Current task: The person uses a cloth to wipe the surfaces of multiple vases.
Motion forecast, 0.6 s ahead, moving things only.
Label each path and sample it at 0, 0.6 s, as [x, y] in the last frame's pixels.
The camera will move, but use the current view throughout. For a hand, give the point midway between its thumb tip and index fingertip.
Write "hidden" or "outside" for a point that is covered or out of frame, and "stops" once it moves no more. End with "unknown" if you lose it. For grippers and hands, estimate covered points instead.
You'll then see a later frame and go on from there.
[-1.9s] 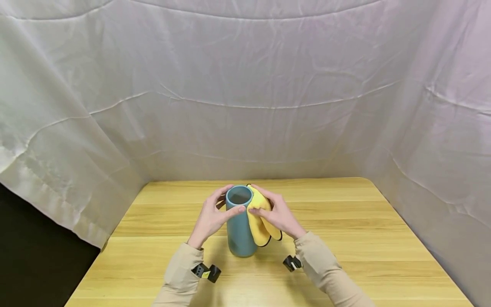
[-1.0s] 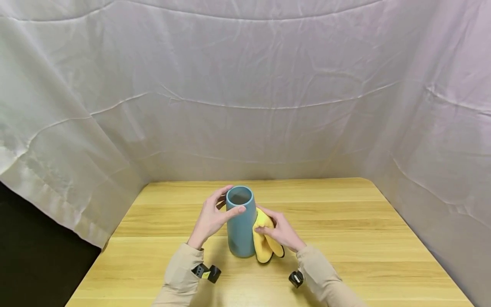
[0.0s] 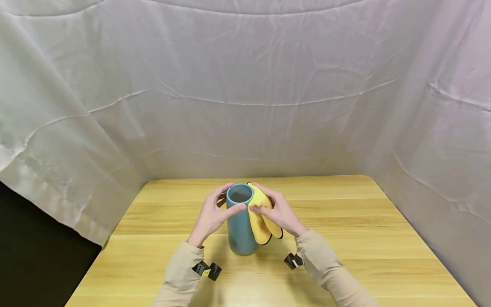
yellow cloth: [262, 217] [264, 233]
right hand: [251, 195] [255, 212]

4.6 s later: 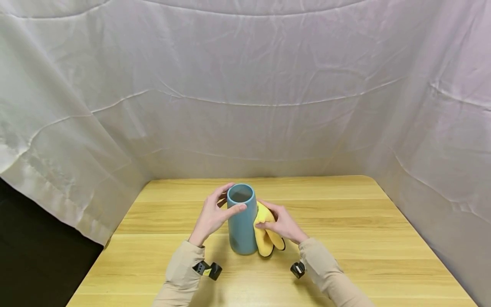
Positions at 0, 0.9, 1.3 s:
yellow cloth: [266, 231] [267, 233] [264, 217]
right hand: [256, 212] [256, 213] [254, 197]

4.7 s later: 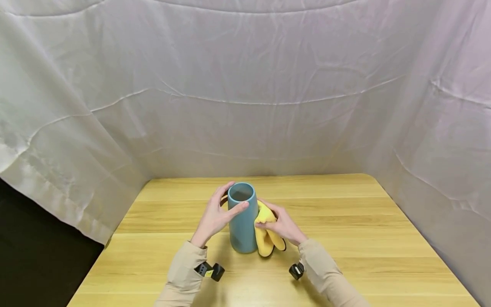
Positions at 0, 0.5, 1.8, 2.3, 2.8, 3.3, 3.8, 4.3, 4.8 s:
yellow cloth: [266, 231] [263, 215] [266, 232] [266, 232] [267, 232] [267, 232] [266, 228] [264, 213] [264, 213]
right hand: [256, 210] [253, 195] [256, 212] [256, 212] [256, 212] [257, 212] [256, 208] [254, 194] [254, 193]

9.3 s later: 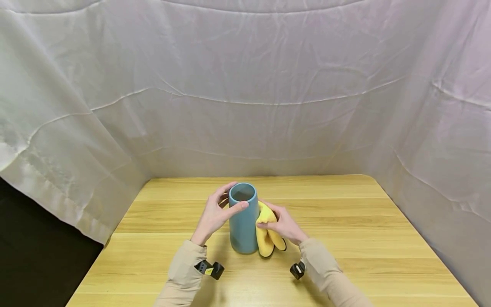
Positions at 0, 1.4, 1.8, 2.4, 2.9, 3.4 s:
yellow cloth: [268, 231] [266, 217] [267, 228] [268, 229] [266, 214] [266, 219]
right hand: [257, 211] [255, 197] [256, 209] [257, 209] [254, 193] [255, 198]

